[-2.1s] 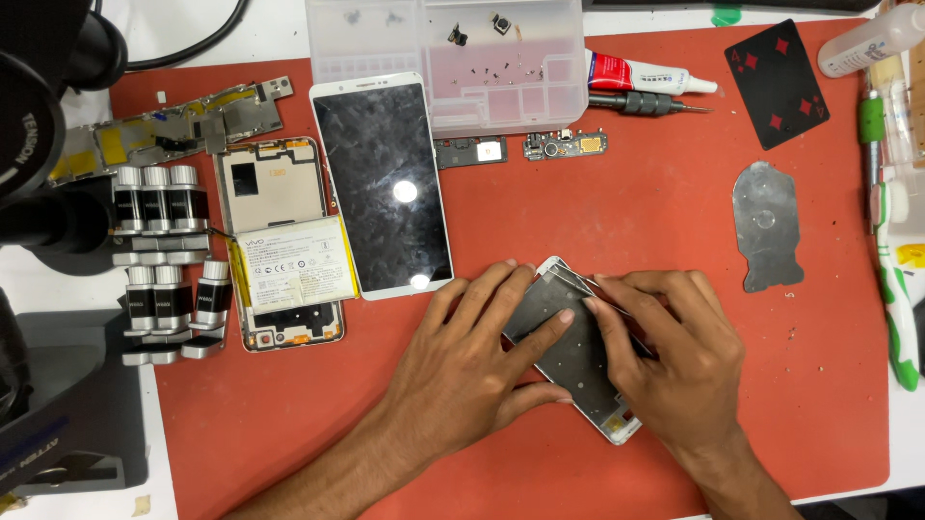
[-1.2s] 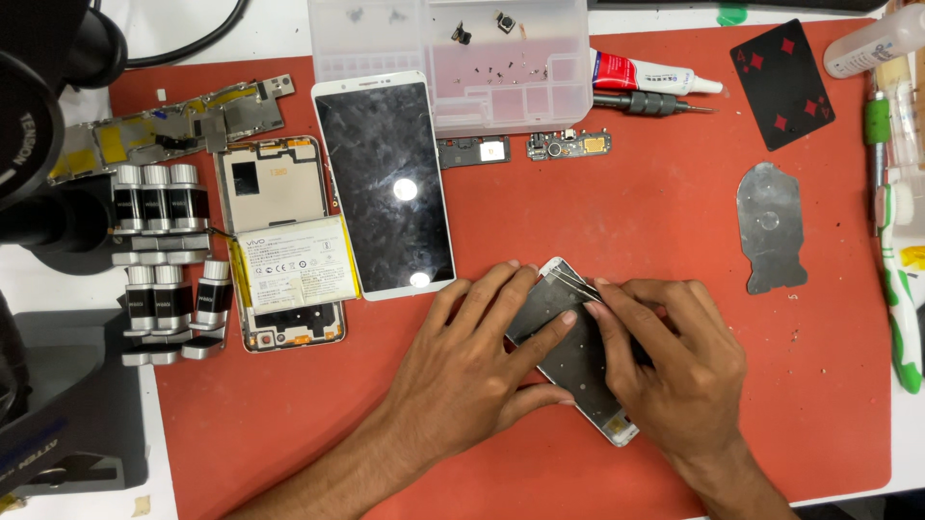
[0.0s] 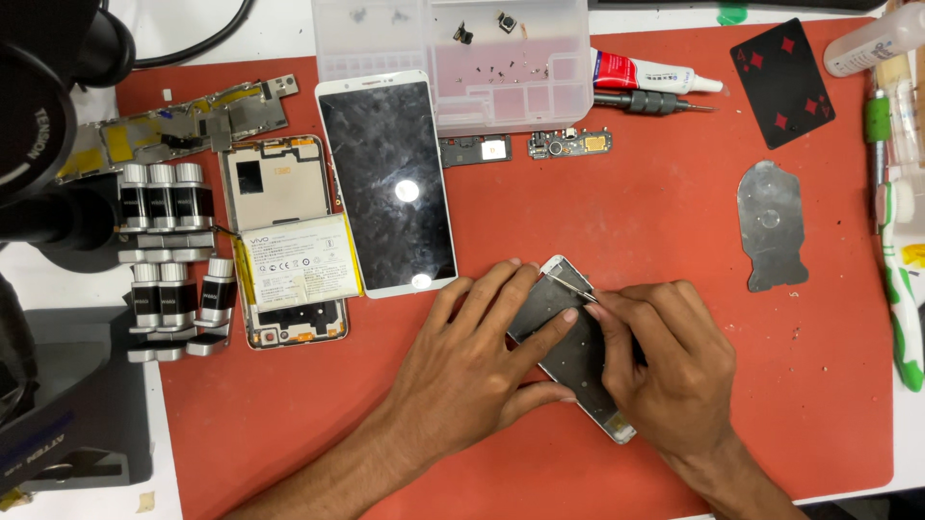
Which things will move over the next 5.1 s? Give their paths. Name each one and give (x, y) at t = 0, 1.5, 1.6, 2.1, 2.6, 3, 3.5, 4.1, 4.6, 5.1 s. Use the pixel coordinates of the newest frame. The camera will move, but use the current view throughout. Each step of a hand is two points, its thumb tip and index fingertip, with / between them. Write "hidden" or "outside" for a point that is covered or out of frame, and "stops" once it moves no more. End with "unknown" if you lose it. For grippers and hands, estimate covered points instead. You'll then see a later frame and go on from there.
metal tweezers: (598, 303) (594, 314) (593, 315) (591, 320) (591, 324) (588, 329) (591, 338) (621, 331) (602, 352) (607, 359)
left hand: (582, 395)/(575, 312) (587, 384)/(553, 320) (587, 385)/(535, 335) (586, 386)/(531, 315) (585, 387)/(534, 308) (587, 388)/(533, 303) (584, 389)/(536, 287) (589, 382)/(553, 300) (536, 343)/(553, 341) (523, 354)/(553, 354)
right hand: (608, 298)/(602, 305) (604, 307)/(594, 314) (603, 308)/(593, 315) (596, 312)/(589, 316) (595, 316)/(589, 320) (593, 320)/(587, 327) (595, 332)/(586, 334) (618, 323)/(611, 324) (595, 347)/(584, 335) (600, 364)/(610, 342)

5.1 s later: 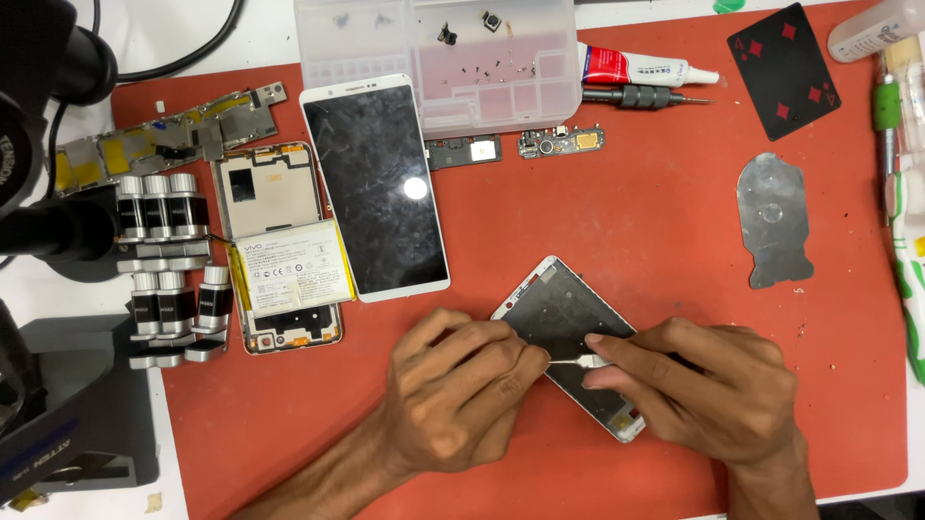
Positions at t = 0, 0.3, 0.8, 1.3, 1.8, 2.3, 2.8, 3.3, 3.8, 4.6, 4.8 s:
metal tweezers: (598, 363) (660, 331) (798, 302) outside outside (635, 300) (607, 295) (600, 292) stops
left hand: (507, 360)/(540, 360) (446, 316)/(472, 331) (562, 326)/(535, 340) (812, 325)/(764, 323) (751, 310)/(768, 321) (568, 304)/(542, 258) (578, 308)/(534, 271) stops
right hand: (591, 368)/(601, 346) (652, 328)/(656, 316) (798, 287)/(794, 277) outside outside (627, 303)/(628, 280) (605, 294)/(606, 286) (601, 294)/(598, 288) stops

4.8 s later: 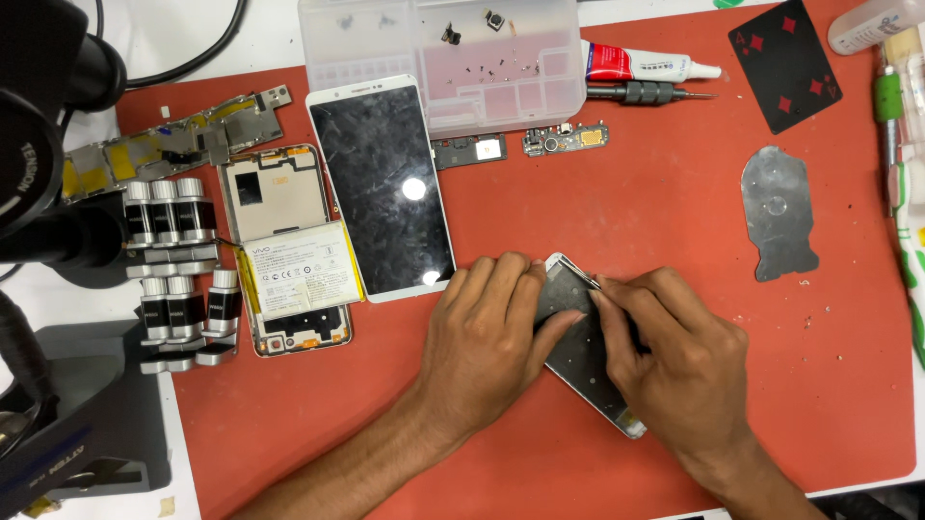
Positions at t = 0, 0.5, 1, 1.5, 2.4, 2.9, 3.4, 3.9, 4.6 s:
metal tweezers: (600, 289) (601, 290) (607, 299) (599, 295) (607, 322) (709, 303) outside (856, 271) (621, 293)
white-edged phone frame with dark inner plate: (584, 345) (586, 345) (584, 346) (585, 349) (616, 341) (616, 341) (616, 341) (616, 341) (590, 340)
left hand: (582, 307)/(540, 276) (584, 308)/(542, 280) (583, 308)/(540, 279) (582, 309)/(539, 283) (513, 290)/(555, 305) (541, 302)/(535, 320) (772, 310)/(756, 343) (665, 295)/(670, 282) (574, 326)/(528, 274)
right hand: (603, 288)/(603, 291) (597, 293)/(599, 287) (597, 291)/(605, 284) (600, 293)/(600, 295) (618, 326)/(607, 310) (721, 304)/(679, 292) outside (917, 278)/(911, 250) (612, 282)/(623, 291)

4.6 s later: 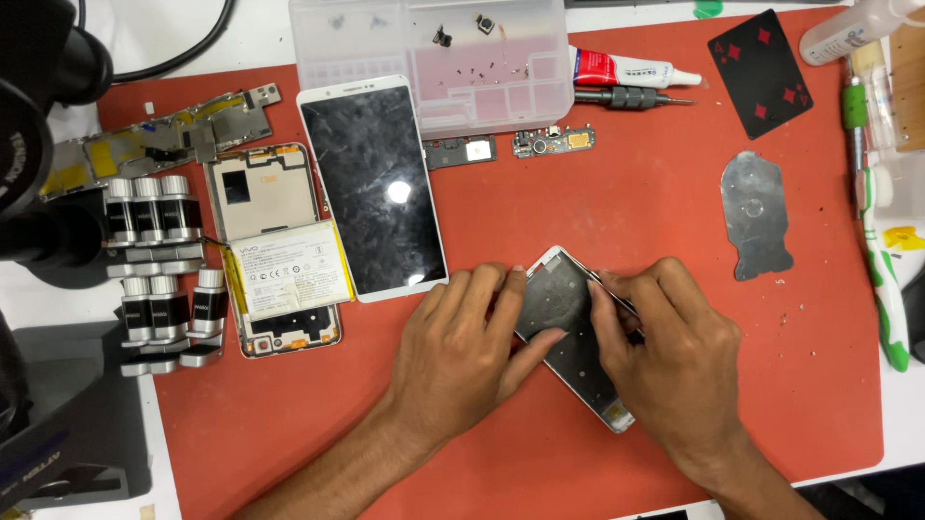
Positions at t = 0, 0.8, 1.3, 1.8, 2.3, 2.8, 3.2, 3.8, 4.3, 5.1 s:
metal tweezers: (608, 292) (591, 284) (595, 285) (596, 287) (597, 284) (598, 283) (595, 282) (590, 276) (590, 282) (570, 293)
left hand: (563, 324)/(518, 273) (565, 322)/(519, 274) (564, 322)/(522, 275) (565, 323)/(522, 275) (564, 321)/(522, 276) (564, 321)/(521, 276) (565, 323)/(523, 276) (566, 322)/(524, 277) (561, 351)/(521, 275) (549, 350)/(510, 286)
right hand: (599, 281)/(610, 290) (594, 285)/(593, 290) (597, 284)/(600, 290) (596, 285)/(602, 296) (595, 283)/(600, 295) (595, 282)/(600, 293) (592, 281)/(599, 293) (597, 274)/(593, 278) (591, 280)/(588, 288) (574, 295)/(574, 288)

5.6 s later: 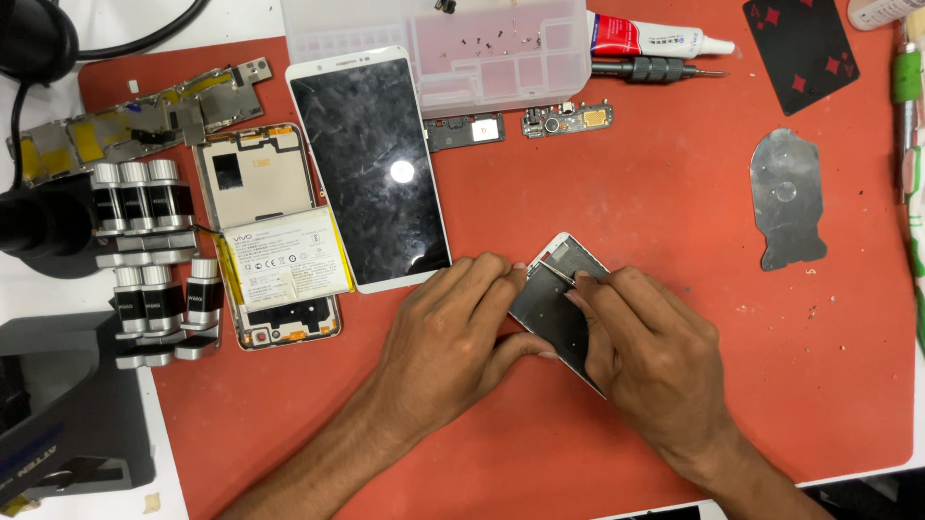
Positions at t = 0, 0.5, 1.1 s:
metal tweezers: (578, 285) (628, 279) (687, 289)
white-edged phone frame with dark inner plate: (587, 328) (595, 331) (585, 349)
left hand: (562, 345)/(522, 276) (565, 347)/(524, 279) (567, 299)/(590, 240)
right hand: (582, 292)/(583, 286) (623, 273)/(613, 280) (634, 313)/(669, 251)

